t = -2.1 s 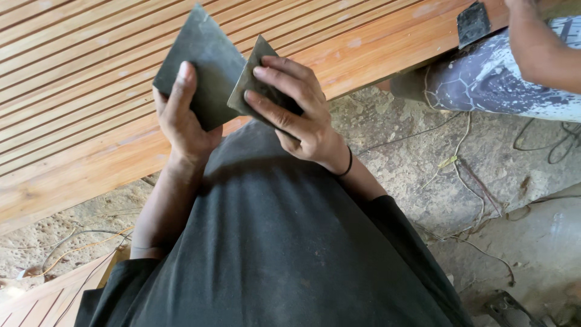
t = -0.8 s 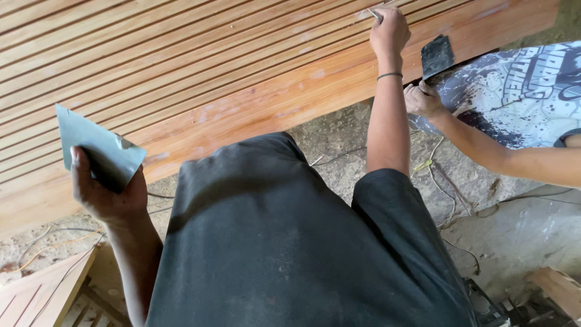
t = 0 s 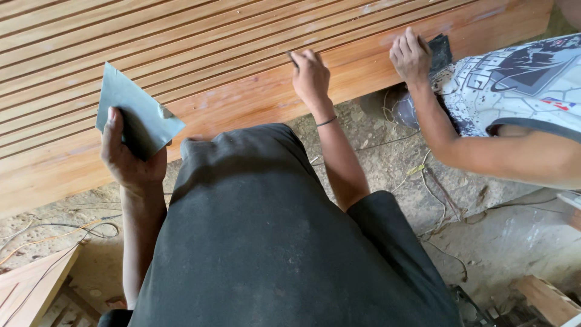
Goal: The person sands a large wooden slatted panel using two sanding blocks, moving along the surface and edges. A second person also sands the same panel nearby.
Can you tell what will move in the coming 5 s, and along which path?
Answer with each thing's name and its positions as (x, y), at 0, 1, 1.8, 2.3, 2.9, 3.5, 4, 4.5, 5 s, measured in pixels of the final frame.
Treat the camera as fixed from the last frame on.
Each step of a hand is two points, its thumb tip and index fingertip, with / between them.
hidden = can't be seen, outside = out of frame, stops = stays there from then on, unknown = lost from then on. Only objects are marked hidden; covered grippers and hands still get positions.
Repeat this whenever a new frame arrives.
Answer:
large dark metal scraper plate: (138, 113) (157, 155) (112, 160) (75, 184) (93, 244) outside outside outside outside
small dark metal scraper plate: (293, 60) (213, 145) (154, 166) (150, 186) (88, 206) outside outside outside outside
left hand: (106, 111)/(123, 100) (136, 144)/(150, 134) (94, 156)/(116, 143) (46, 173)/(85, 185) (59, 262)/(71, 237) outside outside outside outside
right hand: (299, 65)/(296, 53) (191, 139)/(218, 125) (159, 160)/(122, 159) (151, 176)/(119, 189) (92, 206)/(72, 211) outside outside outside outside

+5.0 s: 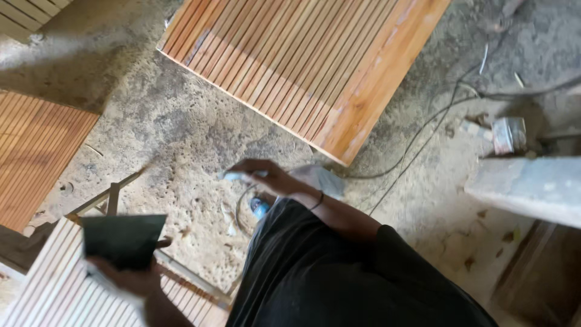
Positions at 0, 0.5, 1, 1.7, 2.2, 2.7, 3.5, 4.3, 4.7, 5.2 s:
large dark metal scraper plate: (123, 240) (161, 137) (251, 89) (307, 62) (311, 70) stops
small dark metal scraper plate: (241, 175) (269, 149) (287, 162) (294, 156) (302, 146) (303, 151) (298, 144) (303, 148) stops
left hand: (83, 253)/(103, 223) (147, 144)/(163, 139) (238, 83)/(248, 97) (303, 73)/(309, 55) (307, 77)/(314, 62) (307, 78)/(316, 63) stops
right hand: (248, 173)/(230, 171) (276, 152)/(267, 144) (289, 168)/(291, 158) (290, 153)/(302, 152) (299, 144)/(310, 145) (302, 149)/(309, 146) (295, 144)/(305, 140) (299, 147)/(310, 146) (298, 151)/(309, 147) (300, 146)/(306, 145)

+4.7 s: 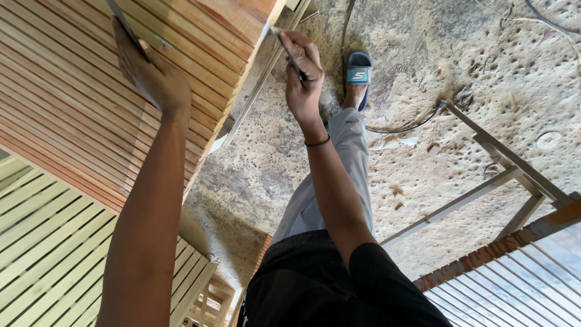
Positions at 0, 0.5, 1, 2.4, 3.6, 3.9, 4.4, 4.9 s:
large dark metal scraper plate: (127, 29) (128, 31) (125, 30) (237, 90) outside outside outside outside
small dark metal scraper plate: (290, 55) (280, 54) (270, 57) (424, 130) outside outside outside outside
left hand: (142, 45)/(115, 23) (142, 45)/(116, 22) (139, 46)/(113, 23) (227, 103)/(236, 90) outside outside outside outside
right hand: (292, 61)/(279, 39) (279, 59)/(270, 50) (271, 65)/(264, 45) (420, 133)/(415, 114) outside outside outside outside

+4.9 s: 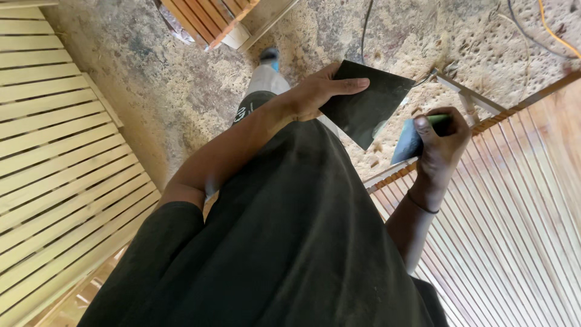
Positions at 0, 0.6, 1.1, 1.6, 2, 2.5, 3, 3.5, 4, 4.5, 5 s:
large dark metal scraper plate: (368, 102) (214, 58) (214, 3) outside outside outside outside outside outside (220, 2) (227, 94)
small dark metal scraper plate: (416, 138) (231, 90) (210, 84) (245, 40) (239, 38) (238, 40) (240, 40) (241, 39) (240, 39) (258, 88) (222, 150)
left hand: (363, 85)/(359, 74) (208, 44)/(214, 61) outside outside outside outside outside outside outside outside (211, 75)/(236, 77)
right hand: (416, 118)/(426, 119) (243, 95)/(225, 66) (220, 87)/(208, 66) (242, 48)/(242, 28) (236, 44)/(236, 24) (236, 49)/(234, 27) (236, 50)/(237, 27) (240, 52)/(238, 28) (243, 54)/(234, 30) (265, 104)/(264, 87) (229, 156)/(213, 128)

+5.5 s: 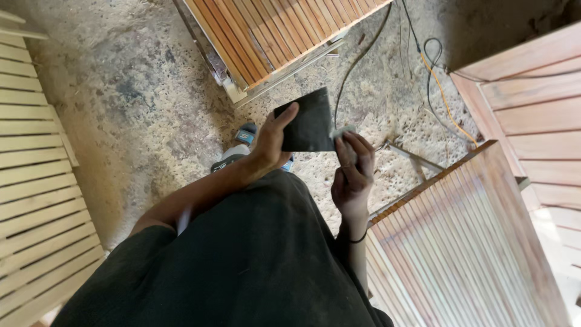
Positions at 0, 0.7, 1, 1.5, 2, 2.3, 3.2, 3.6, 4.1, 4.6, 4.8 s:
large dark metal scraper plate: (306, 123) (240, 145) (79, 68) outside outside outside outside outside outside outside outside
small dark metal scraper plate: (345, 144) (284, 125) (185, 72) outside outside outside outside outside outside outside outside
left hand: (292, 106)/(303, 108) (233, 123)/(245, 124) (49, 44)/(80, 41) outside outside outside outside outside outside outside outside
right hand: (345, 166)/(334, 139) (266, 117)/(285, 100) (168, 61)/(191, 51) outside outside outside outside outside outside outside outside

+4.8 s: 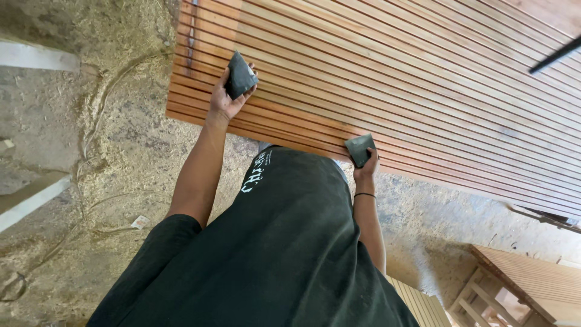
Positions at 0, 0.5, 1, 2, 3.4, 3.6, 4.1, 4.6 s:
large dark metal scraper plate: (240, 76) (238, 47) (243, 48) (263, 26) (229, 16) (230, 13) stops
small dark metal scraper plate: (360, 150) (350, 32) outside outside outside outside outside outside
left hand: (225, 69)/(244, 64) (229, 32)/(252, 30) (234, 32)/(258, 38) (250, 12)/(263, 12) (215, 1)/(239, 5) outside outside outside
right hand: (371, 145)/(366, 137) (350, 32)/(351, 22) outside (325, 6)/outside outside outside outside outside

